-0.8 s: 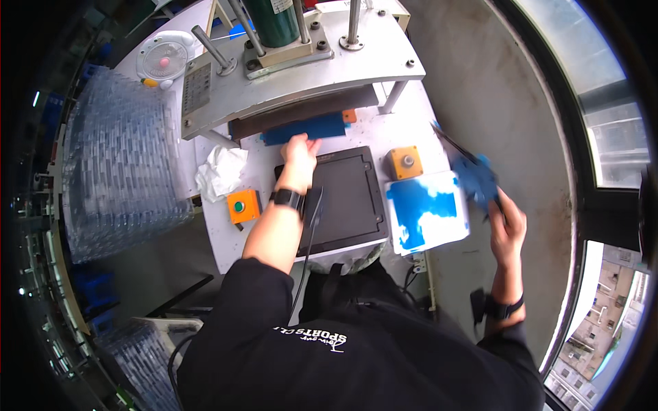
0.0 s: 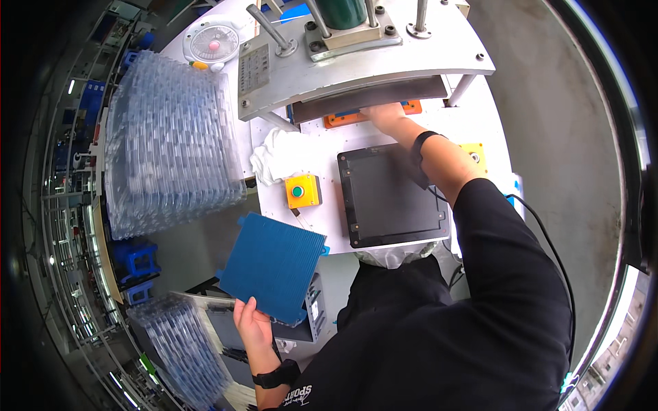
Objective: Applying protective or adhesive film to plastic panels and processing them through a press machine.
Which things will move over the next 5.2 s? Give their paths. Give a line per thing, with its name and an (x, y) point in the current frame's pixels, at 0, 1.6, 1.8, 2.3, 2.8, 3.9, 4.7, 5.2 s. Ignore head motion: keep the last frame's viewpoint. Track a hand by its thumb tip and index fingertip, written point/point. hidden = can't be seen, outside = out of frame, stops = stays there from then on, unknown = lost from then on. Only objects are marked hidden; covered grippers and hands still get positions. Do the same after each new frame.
black ribbed sheet with blue backing: (271, 267) (347, 383) outside outside outside outside outside outside
large blue protective film: (269, 267) (346, 385) outside outside outside outside outside outside
left hand: (253, 298)/(249, 280) outside outside outside outside outside outside outside
right hand: (371, 113)/(360, 104) (311, 388)/(311, 365) outside/(319, 406) outside outside outside outside outside

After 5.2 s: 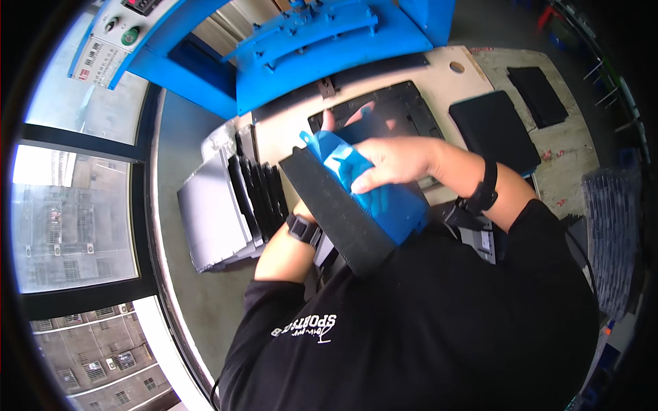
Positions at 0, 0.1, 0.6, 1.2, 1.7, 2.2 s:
black ribbed sheet with blue backing: (350, 206) (355, 204) (357, 198) (361, 187) (372, 193) (365, 195)
large blue protective film: (375, 193) (378, 192) (387, 194) (512, 161) (423, 140) (465, 171)
narrow blue film strip: (378, 128) (383, 129) (386, 125) (349, 138) (354, 144) (392, 141)
left hand: (337, 134)/(360, 128) (339, 130)/(365, 126) (353, 130)/(393, 131) (361, 113)/(402, 117) (374, 121)/(417, 128) (366, 118)/(409, 127)
right hand: (357, 185)/(343, 180) (360, 187)/(347, 184) (374, 190)/(354, 175) (539, 145)/(531, 139) (350, 129)/(335, 115) (423, 134)/(417, 134)

